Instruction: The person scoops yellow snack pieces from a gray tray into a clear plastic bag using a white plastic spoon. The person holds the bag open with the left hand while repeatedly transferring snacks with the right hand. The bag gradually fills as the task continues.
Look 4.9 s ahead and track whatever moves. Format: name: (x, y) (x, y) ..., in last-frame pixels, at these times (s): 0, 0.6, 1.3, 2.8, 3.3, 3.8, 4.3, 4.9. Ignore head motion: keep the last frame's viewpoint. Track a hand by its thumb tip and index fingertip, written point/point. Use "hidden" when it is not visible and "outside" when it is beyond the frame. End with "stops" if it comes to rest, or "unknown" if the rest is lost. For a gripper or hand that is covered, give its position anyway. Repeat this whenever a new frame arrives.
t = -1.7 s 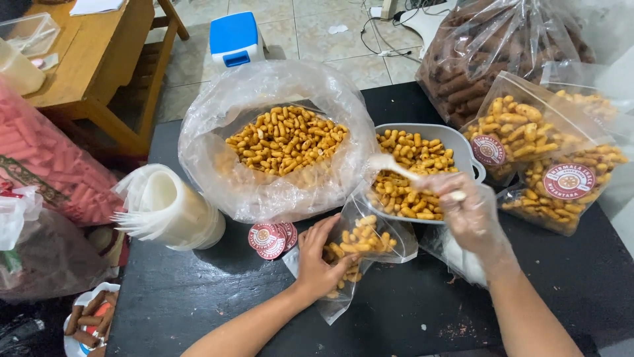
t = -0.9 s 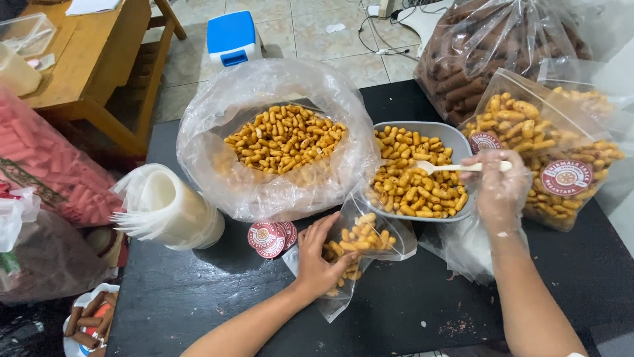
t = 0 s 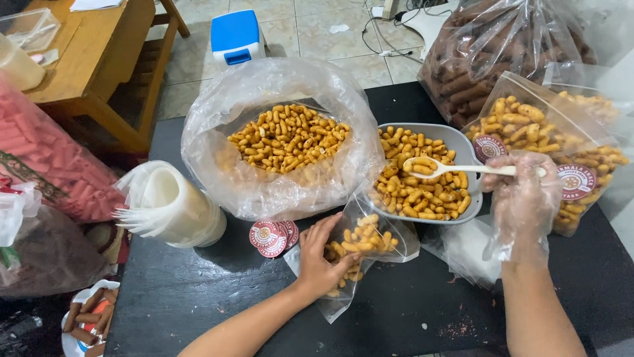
white plastic spoon: (461, 169) (468, 156) (441, 175) (413, 184) (409, 204) (400, 248) stops
small clear zip bag of yellow snacks: (359, 248) (359, 248) (360, 248) (341, 254) (294, 244) (255, 249) (276, 215) (316, 211)
left hand: (355, 255)/(339, 215) (356, 254)/(340, 216) (355, 255)/(341, 216) (331, 267)/(308, 224) (292, 250)/(253, 212) (327, 289)/(219, 235) (322, 238)/(249, 207) (328, 242)/(261, 214)
right hand: (526, 156)/(520, 157) (521, 152)/(513, 154) (481, 158)/(476, 160) (436, 203)/(434, 188) (307, 285)/(304, 207) (227, 213)/(247, 214) (238, 240)/(279, 216) (328, 190)/(336, 212)

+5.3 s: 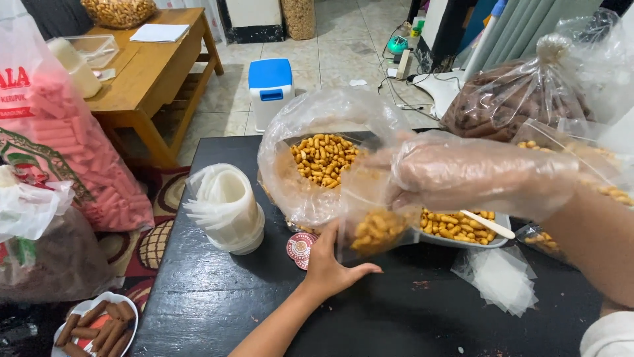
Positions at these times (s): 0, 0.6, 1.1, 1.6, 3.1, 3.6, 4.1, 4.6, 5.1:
white plastic spoon: (483, 221) (463, 213) (455, 210) (485, 188) (463, 200) (478, 191) (455, 154) (485, 156) (475, 213)
small clear zip bag of yellow snacks: (376, 213) (381, 223) (377, 227) stops
left hand: (379, 270)/(346, 219) (370, 261)/(345, 234) (364, 261)/(341, 234) (362, 262)/(339, 228) (355, 260)/(337, 228) stops
right hand: (416, 200)/(398, 203) (417, 211)/(418, 227) (474, 231)/(467, 204) (522, 199)/(500, 187) (468, 198)/(468, 199) (499, 187)/(499, 184) (482, 142)/(477, 140) (514, 153)/(518, 150) (502, 218)/(498, 213)

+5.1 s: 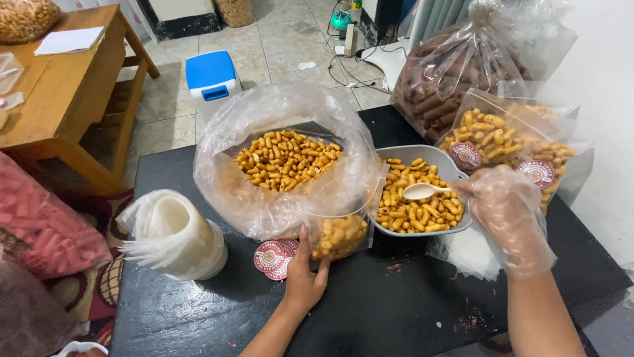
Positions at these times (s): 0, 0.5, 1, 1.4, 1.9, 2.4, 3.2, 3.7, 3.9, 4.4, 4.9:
white plastic spoon: (436, 189) (456, 204) (432, 198) (443, 191) (462, 155) (395, 161) (381, 152) (470, 182) (433, 186) (432, 189) (455, 174)
right hand: (461, 192)/(457, 188) (472, 195)/(481, 212) (443, 198)/(440, 195) (464, 191)/(461, 190) (495, 157)/(486, 153) (423, 152)/(421, 149) (406, 144)/(403, 144) (525, 152)/(522, 159) (440, 185)/(439, 185) (445, 189)/(441, 187) (478, 176)/(474, 173)

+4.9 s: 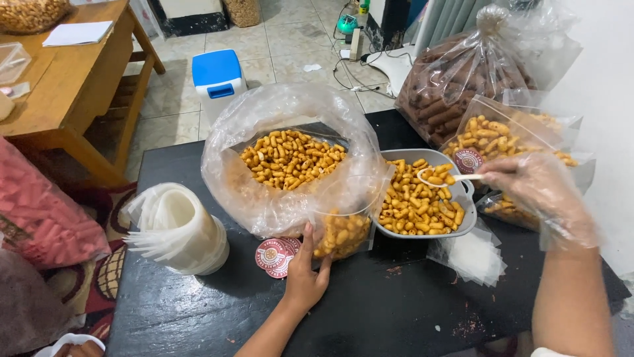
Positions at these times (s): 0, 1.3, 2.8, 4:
white plastic spoon: (459, 178) (454, 131) (463, 173) (373, 160)
right hand: (481, 180)/(478, 178) (513, 155)/(525, 118) (477, 175)/(473, 173) (399, 146)/(386, 149)

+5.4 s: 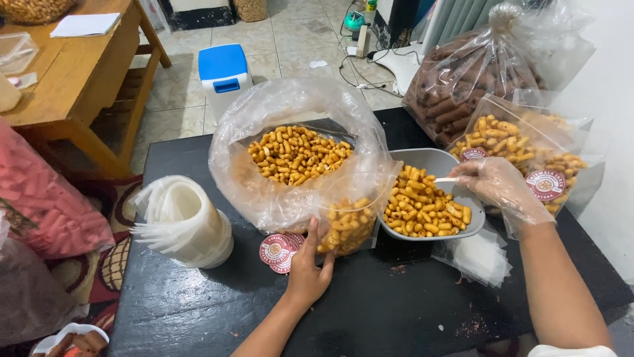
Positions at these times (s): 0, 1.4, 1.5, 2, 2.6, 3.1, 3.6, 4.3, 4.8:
white plastic spoon: (445, 179) (383, 157) (388, 151) (484, 211) (442, 205) (443, 197) (460, 157) (409, 135) (463, 182)
right hand: (462, 182)/(453, 181) (404, 137)/(399, 144) (426, 131)/(409, 140) (513, 178)/(519, 192) (453, 204)/(449, 203) (471, 198)/(464, 200) (499, 154)/(488, 155) (445, 127)/(437, 125) (498, 186)/(487, 201)

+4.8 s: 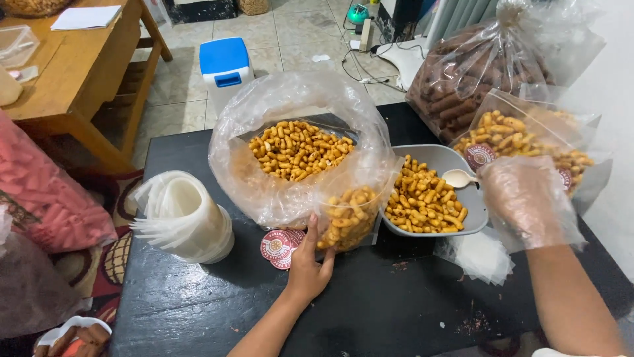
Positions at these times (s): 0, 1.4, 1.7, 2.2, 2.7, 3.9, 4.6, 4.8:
white plastic spoon: (469, 178) (449, 176) (462, 146) (392, 166) (478, 146) (437, 165) (464, 186) (494, 154)
small clear zip bag of yellow snacks: (350, 210) (350, 211) (350, 211) (351, 211) (350, 209) (335, 205) (330, 210) (335, 211)
left hand: (333, 248)/(313, 218) (333, 248)/(314, 218) (333, 248)/(314, 218) (333, 248)/(315, 218) (332, 248)/(313, 218) (327, 244)/(301, 216) (319, 248)/(295, 221) (321, 248)/(303, 227)
right hand: (505, 183)/(493, 198) (481, 185)/(462, 182) (501, 159)/(475, 154) (424, 165)/(406, 160) (517, 170)/(494, 151) (454, 172)/(443, 164) (466, 168)/(448, 161) (523, 134)/(495, 127)

